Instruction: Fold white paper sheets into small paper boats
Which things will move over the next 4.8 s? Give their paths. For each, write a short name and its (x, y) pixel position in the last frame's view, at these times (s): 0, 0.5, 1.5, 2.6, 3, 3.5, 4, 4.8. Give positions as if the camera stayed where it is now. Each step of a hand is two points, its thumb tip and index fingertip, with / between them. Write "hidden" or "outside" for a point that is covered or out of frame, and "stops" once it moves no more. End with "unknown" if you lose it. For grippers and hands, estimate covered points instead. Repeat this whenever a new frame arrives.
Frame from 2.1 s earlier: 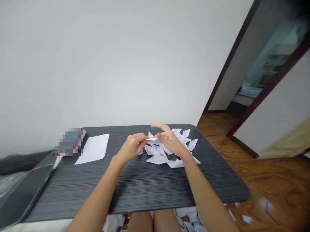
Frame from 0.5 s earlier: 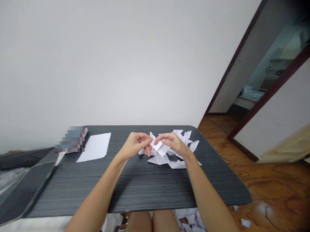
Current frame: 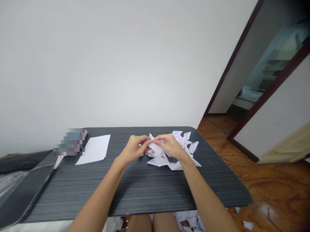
white folded paper sheet: (155, 148) (151, 148) (132, 185) (140, 178) (141, 178) (140, 180) (138, 179) (137, 179)
left hand: (152, 142)/(153, 146) (145, 144)/(150, 143) (139, 168)/(136, 169) (139, 188)/(142, 184) (136, 188)/(141, 185) (131, 177)/(132, 178) (129, 187)/(135, 186) (131, 181)/(132, 183)
right hand: (155, 141)/(151, 145) (154, 140)/(154, 141) (137, 174)/(139, 175) (145, 184)/(141, 184) (148, 184)/(144, 187) (151, 177)/(149, 178) (151, 191)/(142, 186) (145, 180)/(143, 181)

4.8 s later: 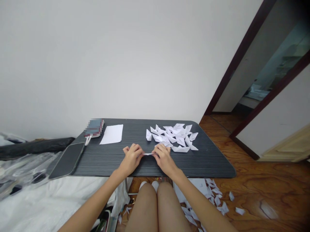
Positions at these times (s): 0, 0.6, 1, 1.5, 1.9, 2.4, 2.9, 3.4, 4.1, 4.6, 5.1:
left hand: (144, 154)/(144, 156) (145, 155)/(145, 154) (140, 156)/(143, 155) (140, 156)/(142, 155) (143, 153)/(145, 155) (143, 153)/(146, 156) (143, 154)/(145, 157) (144, 155)/(144, 155) (141, 153)/(142, 155) (144, 170)/(145, 158) (149, 163)/(143, 162)
right hand: (154, 155)/(152, 156) (156, 155)/(155, 155) (162, 156)/(157, 159) (154, 156)/(154, 153) (157, 153)/(156, 151) (157, 156)/(156, 151) (160, 154)/(156, 152) (161, 154)/(158, 154) (159, 152)/(159, 155) (158, 163)/(157, 161) (159, 165)/(157, 160)

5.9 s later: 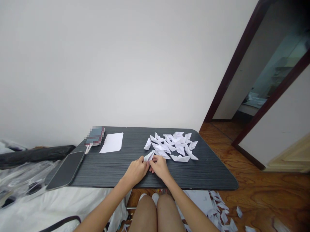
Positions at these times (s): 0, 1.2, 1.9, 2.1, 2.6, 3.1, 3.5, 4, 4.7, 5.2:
white folded paper sheet: (149, 157) (158, 136) (158, 139) (158, 141) (158, 142) (151, 166) (152, 167) stops
left hand: (148, 163)/(145, 167) (156, 135)/(157, 131) (159, 139)/(157, 131) (158, 138)/(158, 136) (156, 136)/(156, 134) (148, 166)/(153, 164) (149, 168)/(152, 168) (146, 163)/(147, 167) (147, 163)/(148, 163) (142, 172)/(151, 170)
right hand: (150, 161)/(148, 162) (161, 136)/(157, 131) (162, 138)/(159, 134) (160, 140)/(158, 139) (160, 138)/(160, 141) (155, 161)/(154, 163) (157, 169)/(154, 168) (157, 164)/(156, 167) (155, 165)/(156, 164) (160, 166)/(157, 165)

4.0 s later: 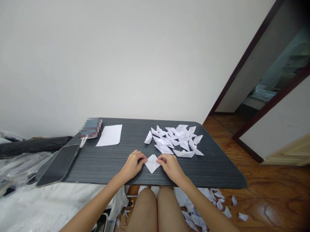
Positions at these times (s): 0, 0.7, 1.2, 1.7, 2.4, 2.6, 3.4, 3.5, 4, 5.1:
white folded paper sheet: (152, 164) (152, 164) (153, 164) (149, 168) (152, 169) (154, 161) (155, 164) (155, 164) (155, 164) (157, 159)
left hand: (147, 159)/(147, 163) (147, 159)/(148, 159) (142, 169)/(151, 166) (146, 164)/(146, 160) (148, 168)/(150, 169) (149, 161)/(151, 155) (151, 167)/(154, 167) (151, 170)/(155, 169) (149, 166)/(150, 166) (155, 161)/(155, 164)
right hand: (158, 160)/(157, 163) (156, 160)/(157, 159) (162, 162)/(158, 161) (153, 167)/(153, 164) (154, 169)/(153, 162) (156, 161)/(156, 163) (158, 168)/(156, 167) (159, 170)/(154, 169) (158, 164)/(160, 168) (163, 160)/(162, 162)

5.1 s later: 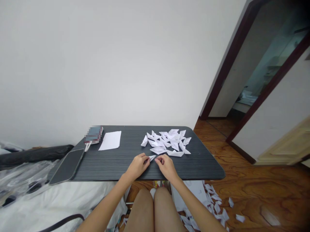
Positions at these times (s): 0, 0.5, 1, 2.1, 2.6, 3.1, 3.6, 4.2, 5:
white folded paper sheet: (152, 158) (148, 150) (152, 137) (155, 139) (152, 137) stops
left hand: (150, 159)/(150, 162) (148, 155)/(150, 156) (150, 135)/(152, 135) (157, 139)/(156, 150) (153, 139)/(153, 134) (152, 138)/(152, 137) (150, 137)/(151, 135) (150, 143)/(152, 138) (151, 142)/(154, 139)
right hand: (156, 158)/(156, 160) (148, 153)/(147, 156) (155, 137)/(152, 135) (154, 134)/(155, 139) (153, 136)/(151, 136) (153, 137)/(153, 135) (154, 138)/(152, 136) (156, 141)/(156, 141) (155, 142)/(152, 140)

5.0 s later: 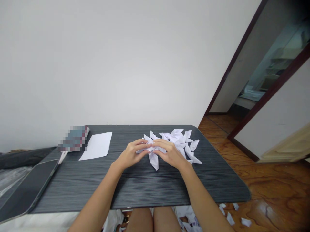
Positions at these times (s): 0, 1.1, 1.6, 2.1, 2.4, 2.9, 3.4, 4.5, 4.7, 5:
white folded paper sheet: (150, 146) (152, 144) (151, 143) (152, 144) (151, 144) (152, 144) (151, 144) (150, 144) (151, 148) (144, 161)
left hand: (148, 151)/(153, 147) (150, 147)/(149, 136) (150, 148)/(152, 140) (149, 148)/(154, 143) (146, 146)/(153, 145) (147, 146)/(152, 145) (149, 145)/(150, 144) (141, 139)/(141, 131) (137, 145)/(138, 136) (134, 162)/(140, 152)
right hand: (154, 152)/(151, 149) (155, 146)/(156, 138) (153, 147)/(153, 141) (157, 146)/(155, 144) (157, 147)/(153, 147) (156, 149)/(151, 149) (157, 148)/(155, 150) (162, 139)/(157, 145) (162, 143)/(156, 146) (155, 159)/(147, 156)

